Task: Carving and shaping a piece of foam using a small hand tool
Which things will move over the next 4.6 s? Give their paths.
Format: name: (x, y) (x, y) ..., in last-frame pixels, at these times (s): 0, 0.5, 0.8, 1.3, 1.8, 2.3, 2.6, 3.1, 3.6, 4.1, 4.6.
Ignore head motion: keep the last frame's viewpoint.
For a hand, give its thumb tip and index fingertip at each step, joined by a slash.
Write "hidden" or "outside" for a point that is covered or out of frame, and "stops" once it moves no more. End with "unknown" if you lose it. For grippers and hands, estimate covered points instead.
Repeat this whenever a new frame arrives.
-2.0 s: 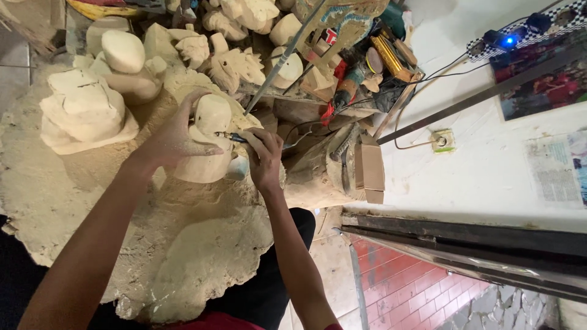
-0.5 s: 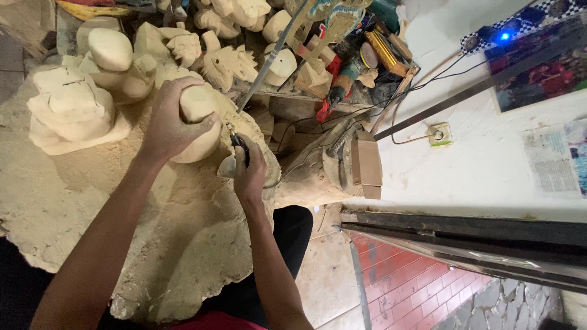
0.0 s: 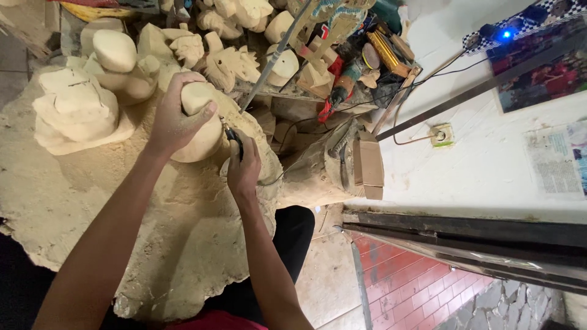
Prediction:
right hand: (235, 138)/(236, 128) (235, 138)/(236, 128) (235, 138)/(236, 128) (231, 144)/(233, 133) (236, 139)/(237, 127) (225, 148)/(229, 139) (234, 139)/(237, 128) (227, 146)/(231, 135) (229, 141)/(233, 128) (228, 146)/(232, 135) (228, 144)/(234, 134)

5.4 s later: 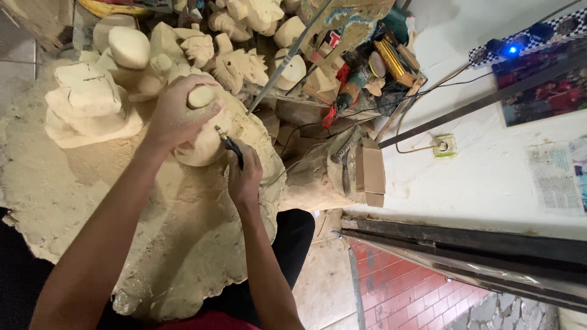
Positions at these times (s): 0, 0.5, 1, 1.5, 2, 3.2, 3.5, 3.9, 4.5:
pale carved foam figurine: (202, 128) (202, 130) (204, 132) (205, 133) (202, 133) (202, 131) (202, 128) (202, 122) (209, 146)
black rotary carving tool: (234, 148) (235, 147) (236, 147) (238, 145) (233, 150) (231, 152) (235, 150) (235, 149) (248, 161)
left hand: (221, 105)/(217, 84) (220, 99)/(219, 93) (222, 98)/(220, 96) (220, 100)/(219, 98) (221, 99)/(220, 95) (215, 101)/(219, 93) (218, 114)/(197, 81) (221, 146)/(176, 90) (206, 158)/(187, 93)
right hand: (233, 148)/(234, 140) (231, 146)/(236, 137) (228, 148)/(235, 139) (234, 145)/(241, 132) (225, 151)/(234, 140) (226, 155)/(234, 141) (229, 151)/(239, 139) (230, 152)/(242, 138) (247, 161)/(252, 148)

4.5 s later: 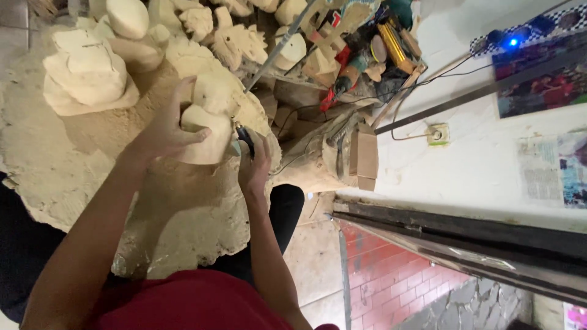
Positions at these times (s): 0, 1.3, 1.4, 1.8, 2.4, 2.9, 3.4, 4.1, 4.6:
left hand: (204, 133)/(186, 67) (202, 112)/(192, 84) stops
right hand: (244, 138)/(250, 126) (235, 146)/(237, 139) (236, 146)/(239, 138) (238, 143)/(238, 137) stops

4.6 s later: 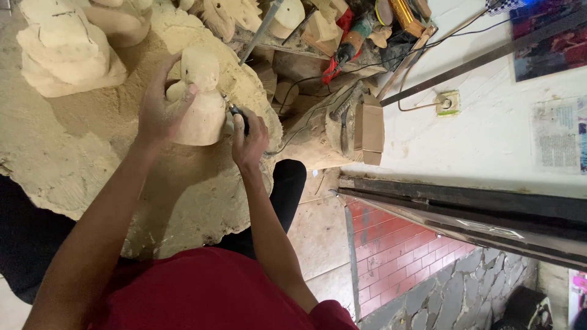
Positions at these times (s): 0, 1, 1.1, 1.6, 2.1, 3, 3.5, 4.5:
pale carved foam figurine: (199, 97) (199, 98) (199, 98) (199, 97) (197, 96) (196, 85) (193, 83) (192, 73)
black rotary carving tool: (239, 115) (240, 115) (240, 115) (237, 119) (238, 118) (233, 107) (232, 105) (235, 116)
left hand: (194, 87)/(184, 56) (195, 89)/(186, 56) (194, 89)/(184, 57) (194, 87)/(186, 56) (214, 115)/(182, 56) (212, 107)/(172, 44) (212, 107)/(171, 39) (199, 62)/(172, 35)
right hand: (239, 116)/(239, 109) (239, 116)/(239, 109) (239, 115)/(239, 108) (235, 120)/(236, 113) (236, 119)/(236, 112) (231, 108)/(230, 102) (227, 108)/(226, 99) (228, 118)/(234, 107)

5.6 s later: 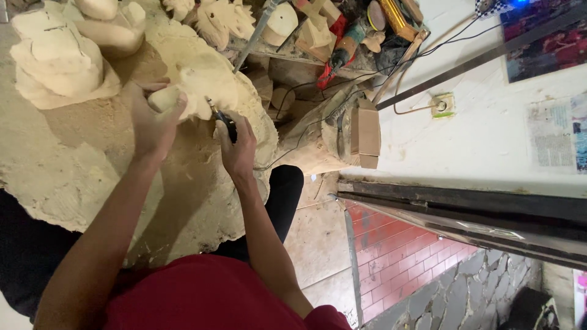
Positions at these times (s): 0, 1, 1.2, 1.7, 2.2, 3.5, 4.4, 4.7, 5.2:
pale carved foam figurine: (188, 93) (195, 97) (199, 96) (199, 90) (199, 90) (195, 89) stops
black rotary carving tool: (226, 122) (223, 120) (229, 118) (225, 119) (226, 118) (238, 109) stops
left hand: (184, 92)/(164, 86) (205, 134)/(197, 65) (202, 126)/(184, 65) (208, 120)/(177, 61) (208, 121)/(178, 61) (204, 123)/(176, 60) (204, 124)/(174, 59) (204, 121)/(174, 59) (206, 118)/(174, 61)
right hand: (221, 120)/(229, 110) (217, 121)/(221, 112) (224, 117)/(227, 108) (220, 117)/(225, 110) (221, 115)/(225, 106) (233, 107)/(240, 98) stops

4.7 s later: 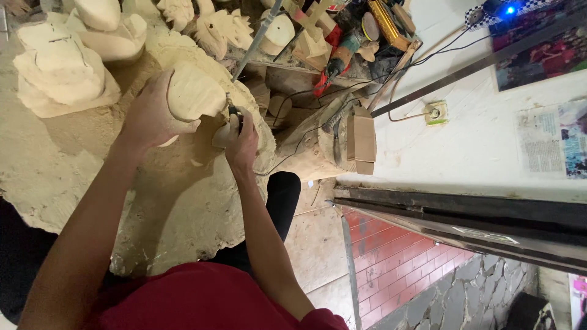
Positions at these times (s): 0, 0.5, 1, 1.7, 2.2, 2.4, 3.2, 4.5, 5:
black rotary carving tool: (236, 115) (235, 116) (229, 119) (259, 118) (255, 96) (254, 90) (240, 95) (235, 99) (235, 98)
right hand: (231, 115)/(237, 107) (231, 116)/(236, 107) (225, 120)/(231, 108) (251, 123)/(264, 101) (247, 107)/(260, 83) (248, 112)/(262, 82) (241, 121)/(248, 79) (244, 113)/(246, 94) (242, 120)/(249, 102)

